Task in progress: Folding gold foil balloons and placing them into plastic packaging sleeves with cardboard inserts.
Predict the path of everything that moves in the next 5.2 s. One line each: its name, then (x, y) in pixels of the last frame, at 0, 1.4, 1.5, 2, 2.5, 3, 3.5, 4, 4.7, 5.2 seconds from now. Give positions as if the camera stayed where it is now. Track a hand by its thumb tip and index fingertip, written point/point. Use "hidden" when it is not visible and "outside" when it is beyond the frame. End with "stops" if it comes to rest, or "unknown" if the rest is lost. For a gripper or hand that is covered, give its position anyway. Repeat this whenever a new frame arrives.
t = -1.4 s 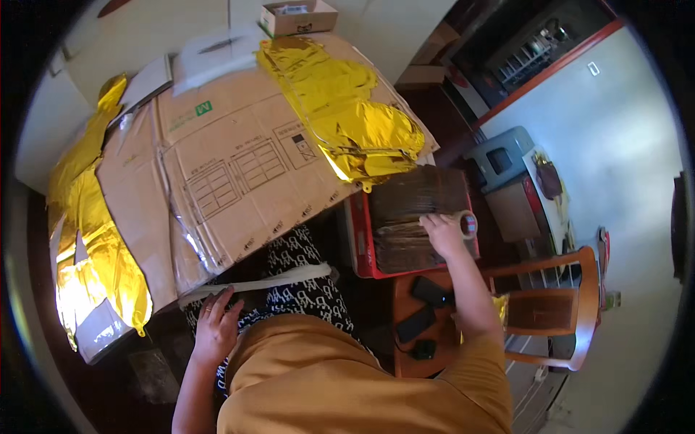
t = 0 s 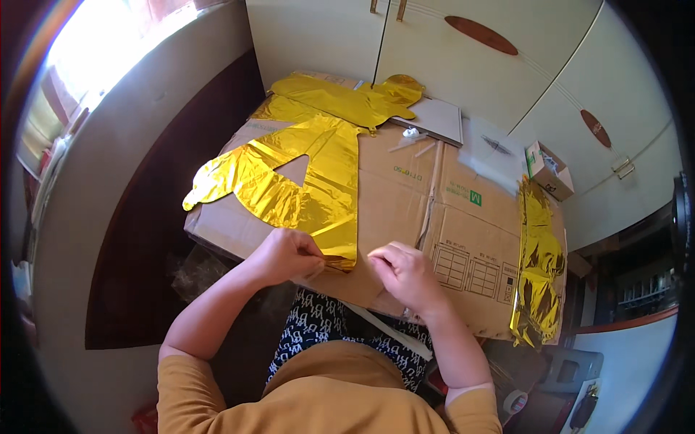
gold foil letter A balloon: (304, 184) (137, 158) (114, 168) (346, 186) (425, 225) (435, 231) (455, 232) (453, 228) (451, 227) (443, 229)
left hand: (320, 264)/(313, 258) (68, 205)/(72, 204) (56, 212)/(60, 209) (410, 277)/(401, 275) (237, 320)/(235, 310) (315, 342)/(311, 338) (406, 241)/(405, 223) (403, 243)/(412, 205) (377, 232)/(382, 197) (364, 213)/(359, 184)
right hand: (370, 262)/(376, 259) (325, 210)/(339, 169) (323, 209)/(337, 169) (430, 221)/(403, 220) (471, 244)/(483, 229) (482, 247)/(499, 222) (475, 261)/(489, 238) (469, 257)/(485, 236) (472, 260)/(488, 237) (472, 265)/(484, 240)

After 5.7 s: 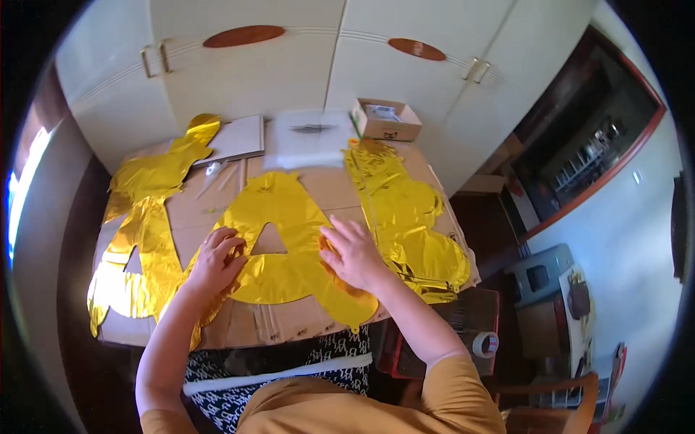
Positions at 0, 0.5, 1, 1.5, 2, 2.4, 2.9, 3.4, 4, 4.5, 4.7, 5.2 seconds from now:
gold foil letter A balloon: (277, 244) (280, 250) (216, 267) stops
curved gold foil balloon: (407, 222) (402, 223) (402, 223) (397, 218) (502, 214) (556, 247) (280, 235) (274, 235) (293, 251) (296, 239) (306, 240) (302, 246)
left hand: (242, 261)/(240, 243) (290, 238)/(292, 221) (386, 226)/(381, 216) (379, 214)/(372, 206) (394, 240)/(391, 205) (395, 227)/(384, 190) (254, 148)/(275, 166) (235, 208)/(233, 203) (275, 294)/(261, 256) (276, 289)/(262, 250) (279, 271)/(272, 234) (279, 268)/(266, 234)
right hand: (328, 249)/(331, 228) (391, 222)/(400, 221) (399, 220)/(402, 219) (423, 212)/(420, 214) (521, 209)/(517, 205) (568, 227)/(566, 222) (280, 234)/(286, 235) (275, 241)/(286, 244) (261, 189)/(272, 180) (270, 167)/(281, 165) (284, 162)/(295, 161) (295, 164)/(304, 165)

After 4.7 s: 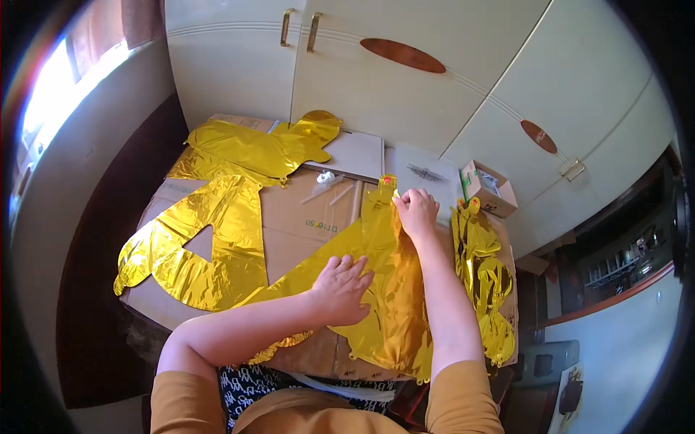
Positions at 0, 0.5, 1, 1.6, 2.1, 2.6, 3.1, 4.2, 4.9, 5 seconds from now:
curved gold foil balloon: (389, 280) (382, 284) (388, 296) (381, 302) stops
lobed gold foil balloon: (261, 146) (261, 146) (253, 145) (253, 146) (260, 144) (260, 144) (257, 145) (98, 68) (409, 299) (424, 296)
left hand: (365, 308)/(369, 269) (371, 307)/(366, 269) (310, 168)/(310, 161) (304, 168)/(305, 166) (304, 147)/(300, 141) (309, 170)/(313, 163) (307, 151)/(301, 153) (97, 39)/(91, 33) (370, 342)/(404, 223) (367, 318)/(385, 218)
right hand: (393, 198)/(403, 201) (400, 203)/(407, 206) (379, 190)/(381, 183) (322, 170)/(318, 162) (324, 164)/(321, 160) (334, 161)/(325, 151) (326, 161)/(322, 155) (303, 149)/(319, 133) (442, 293)/(445, 268) (469, 295)/(473, 275)

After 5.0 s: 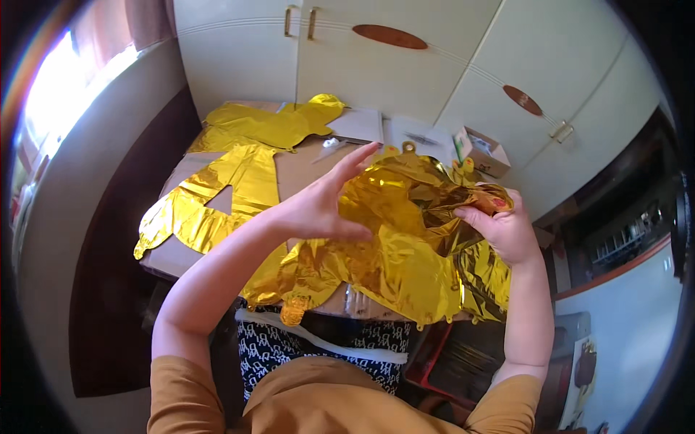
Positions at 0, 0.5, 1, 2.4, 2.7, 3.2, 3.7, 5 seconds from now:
lobed gold foil balloon: (418, 195) (430, 241) (397, 231) (393, 244) (398, 247) (398, 251) (405, 259) (406, 259)
left hand: (374, 234)/(381, 145) (401, 163)/(409, 159) (345, 225)/(349, 215) (367, 255)/(367, 243) (369, 258)/(371, 244) (368, 277)/(376, 254) (362, 276)/(374, 253) (370, 285)/(388, 260)
right hand: (463, 212)/(464, 193) (454, 288)/(459, 279) (407, 297)/(405, 289) (417, 308)/(414, 300) (425, 307)/(423, 301) (420, 336)/(421, 317) (426, 325)/(420, 328) (433, 308)/(432, 310)

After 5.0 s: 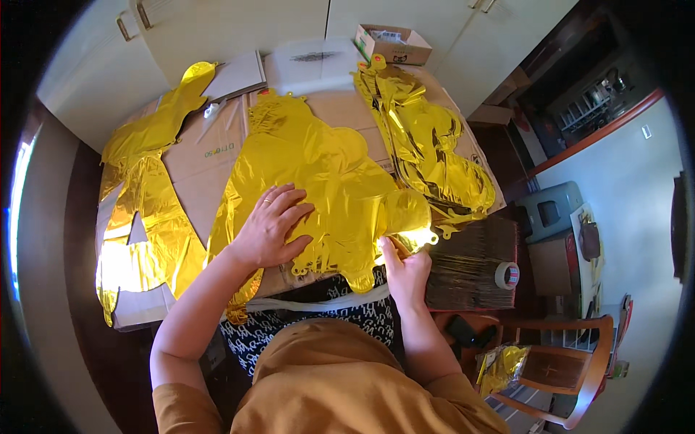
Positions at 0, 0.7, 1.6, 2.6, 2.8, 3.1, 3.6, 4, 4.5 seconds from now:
lobed gold foil balloon: (331, 195) (332, 193) (317, 191) stops
left hand: (304, 239)/(310, 205) (325, 236)/(337, 210) (309, 243)/(332, 207) (332, 234)/(348, 209) (330, 235)/(349, 212) stops
right hand: (385, 239)/(385, 240) (384, 243)/(387, 242) (352, 241)/(350, 211) (374, 243)/(376, 225) (382, 252)/(379, 267) (365, 251)/(371, 281) (367, 275)/(360, 226) (375, 267)/(363, 244) (375, 264)/(361, 252)

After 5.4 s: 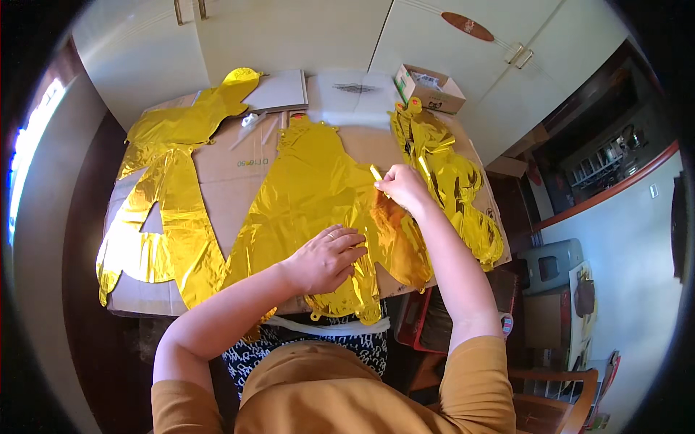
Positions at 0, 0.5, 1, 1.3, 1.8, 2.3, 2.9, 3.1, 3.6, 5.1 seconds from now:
lobed gold foil balloon: (335, 215) (330, 214) (333, 216) (333, 217) (331, 220) (327, 223) (313, 231) (314, 230) (316, 227) (322, 232)
left hand: (347, 267)/(366, 249) (348, 265)/(365, 248) (327, 241)/(327, 208) (327, 242)/(328, 209) (332, 199)/(337, 180) (304, 169)/(309, 151) (279, 232)/(276, 191) (282, 234)/(275, 191) (294, 237)/(278, 188) (329, 237)/(332, 193)
right hand: (375, 185)/(387, 186) (368, 180)/(376, 165) (351, 191)/(353, 180) (360, 190)/(355, 179) (352, 204)/(348, 184) (353, 205)/(347, 186) (345, 216)/(341, 195) (346, 217)/(341, 195) (345, 216)/(340, 194) (352, 203)/(346, 187)

